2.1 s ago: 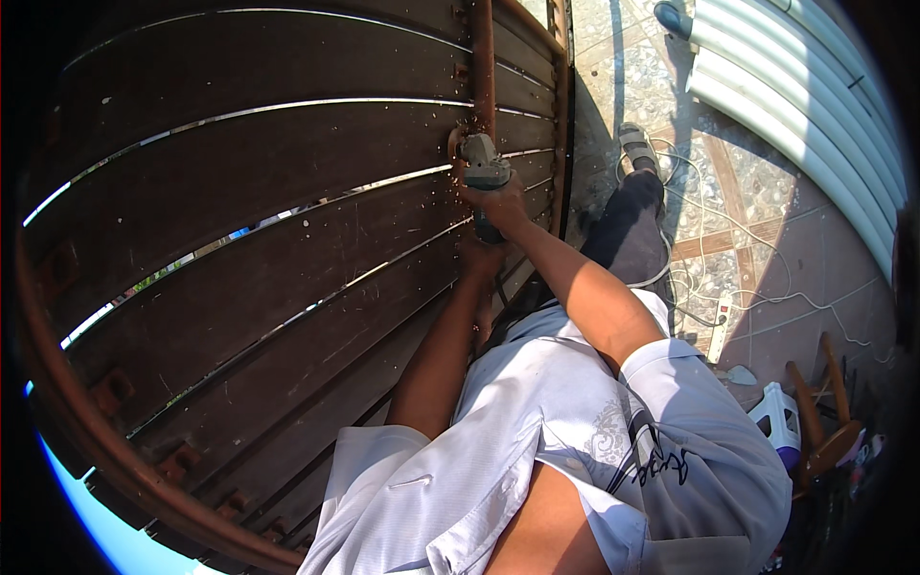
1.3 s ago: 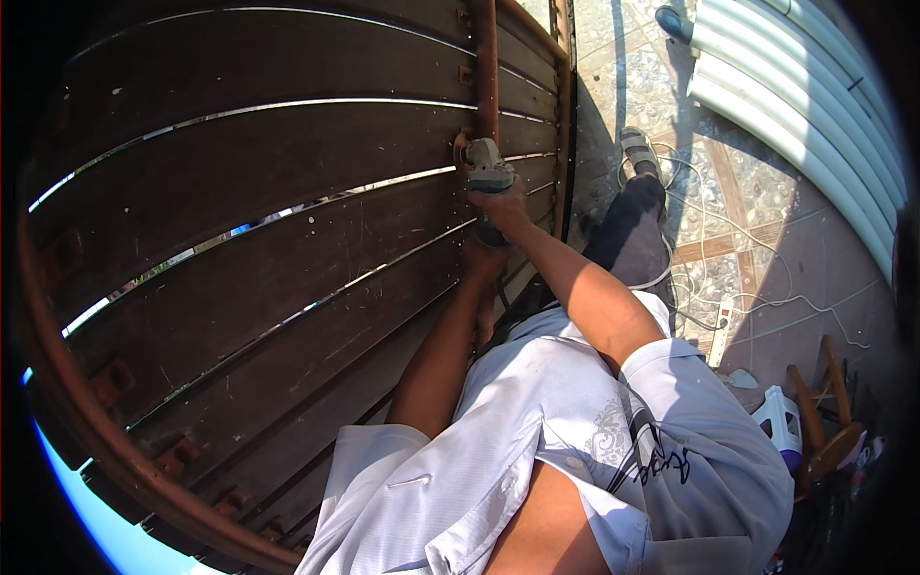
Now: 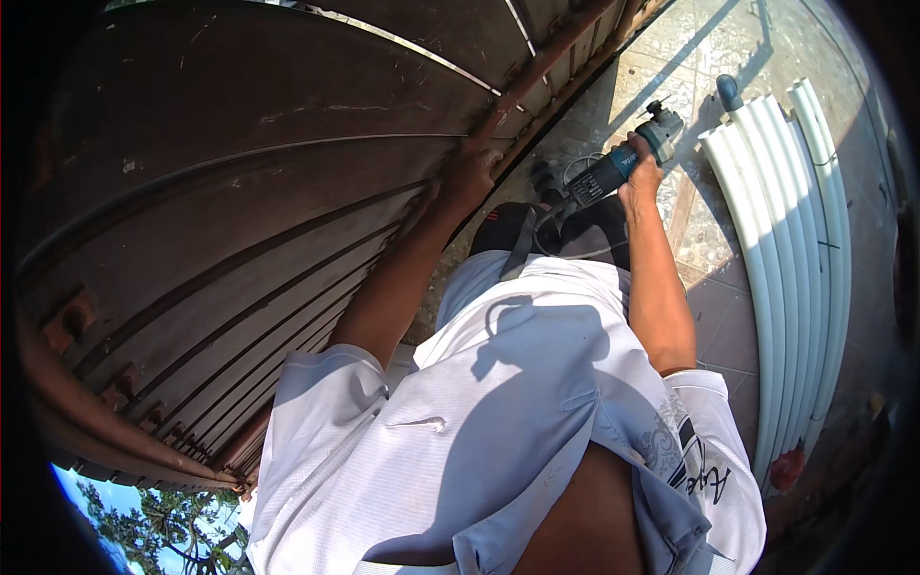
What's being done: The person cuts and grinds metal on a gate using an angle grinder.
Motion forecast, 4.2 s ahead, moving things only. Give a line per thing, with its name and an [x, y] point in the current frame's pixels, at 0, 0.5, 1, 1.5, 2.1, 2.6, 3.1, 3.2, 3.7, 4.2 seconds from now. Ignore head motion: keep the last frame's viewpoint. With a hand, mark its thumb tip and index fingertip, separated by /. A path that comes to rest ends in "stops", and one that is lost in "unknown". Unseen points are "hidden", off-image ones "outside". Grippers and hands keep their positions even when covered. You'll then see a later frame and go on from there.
grey and teal angle grinder: [630, 158] [605, 151] [613, 177] [635, 154] [633, 158] [560, 160] [517, 143] [509, 140] [500, 134] [493, 129]
left hand: [482, 178]/[496, 165] [524, 186]/[518, 177] [448, 247]/[446, 248] [496, 290]/[494, 289] [506, 270]/[502, 268] [540, 218]/[523, 195] [505, 219]/[496, 178] [494, 216]/[486, 180] [485, 209]/[469, 172] [484, 198]/[473, 172]
right hand: [627, 135]/[631, 134] [605, 133]/[611, 131] [608, 157]/[612, 155] [628, 131]/[629, 129] [630, 137]/[630, 135] [556, 143]/[560, 137] [498, 144]/[511, 137] [494, 142]/[504, 134] [478, 136]/[508, 129] [472, 131]/[504, 123]

